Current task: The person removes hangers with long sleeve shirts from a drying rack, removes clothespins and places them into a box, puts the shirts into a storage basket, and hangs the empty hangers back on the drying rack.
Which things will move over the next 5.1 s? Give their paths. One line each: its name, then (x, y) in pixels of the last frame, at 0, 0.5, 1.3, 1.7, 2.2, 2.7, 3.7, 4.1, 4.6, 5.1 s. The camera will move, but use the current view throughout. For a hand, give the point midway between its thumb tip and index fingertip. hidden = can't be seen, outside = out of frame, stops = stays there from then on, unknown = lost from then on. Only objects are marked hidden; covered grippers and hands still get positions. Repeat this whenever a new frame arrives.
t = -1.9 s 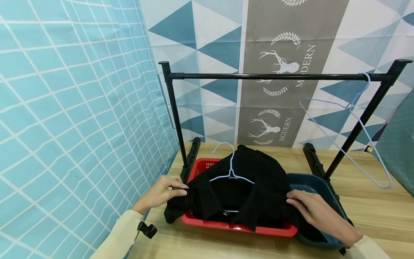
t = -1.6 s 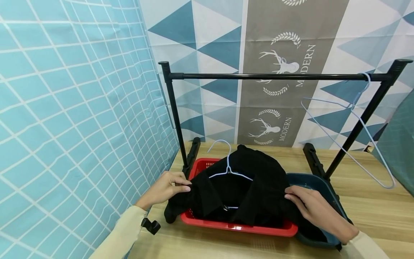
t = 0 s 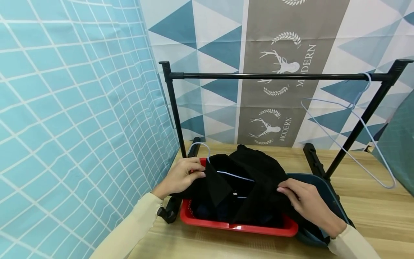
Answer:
right hand: (277, 193) (284, 189) (278, 195) (279, 198) (280, 185) (274, 195) (273, 188) (276, 184) (276, 188) (269, 194)

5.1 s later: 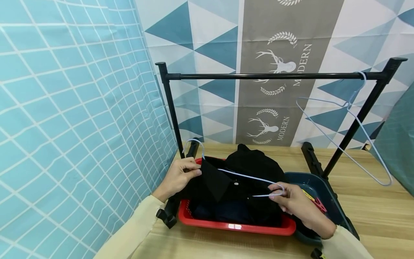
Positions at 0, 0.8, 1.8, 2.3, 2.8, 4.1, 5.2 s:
light blue wire hanger: (208, 176) (210, 179) (217, 182) (227, 178) (241, 175) (261, 171) (274, 159)
left hand: (200, 173) (201, 175) (203, 177) (200, 179) (195, 181) (190, 188) (183, 191)
right hand: (267, 193) (264, 196) (269, 188) (283, 185) (297, 185) (315, 182) (330, 176)

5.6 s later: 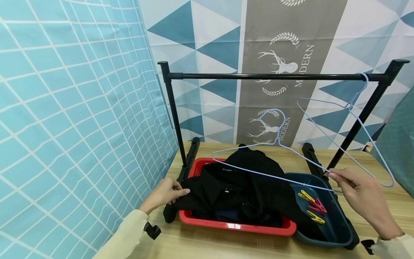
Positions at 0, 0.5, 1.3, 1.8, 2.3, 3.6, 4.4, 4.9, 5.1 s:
light blue wire hanger: (276, 158) (279, 152) (290, 139) (304, 123) (317, 116) (309, 120) (315, 122) stops
left hand: (181, 195) (181, 197) (181, 197) (181, 197) (181, 197) (181, 196) (179, 191) (195, 181) (198, 202)
right hand: (330, 175) (334, 171) (345, 163) (362, 152) (370, 147) (332, 172) (292, 209) (267, 184) (253, 203)

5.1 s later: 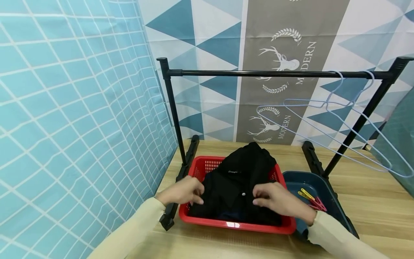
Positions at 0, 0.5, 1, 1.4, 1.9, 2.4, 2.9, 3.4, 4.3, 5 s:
left hand: (197, 201) (193, 195) (211, 167) (220, 167) (214, 164) (211, 166) (194, 192) (200, 179) (212, 161) (199, 170)
right hand: (253, 202) (260, 200) (268, 164) (264, 164) (265, 164) (257, 165) (260, 216) (259, 199) (275, 168) (261, 174)

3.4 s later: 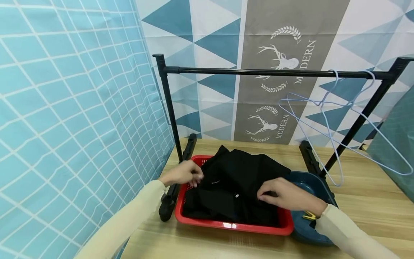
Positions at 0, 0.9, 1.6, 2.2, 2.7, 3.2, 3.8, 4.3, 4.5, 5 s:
left hand: (197, 179) (210, 160) (196, 171) (192, 207) (197, 167) (205, 159) (203, 159) (202, 199) (200, 206) (195, 208)
right hand: (256, 200) (273, 167) (259, 174) (260, 217) (262, 173) (257, 172) (259, 170) (261, 207) (258, 212) (258, 212)

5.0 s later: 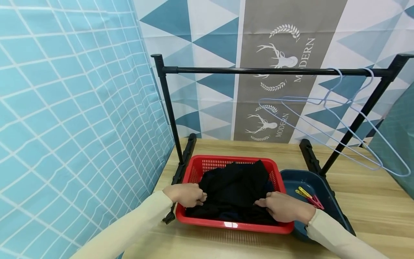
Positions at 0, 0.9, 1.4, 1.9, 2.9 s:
left hand: (195, 207) (205, 185) (203, 170) (204, 157) unknown
right hand: (258, 211) (255, 193) (259, 180) (266, 161) unknown

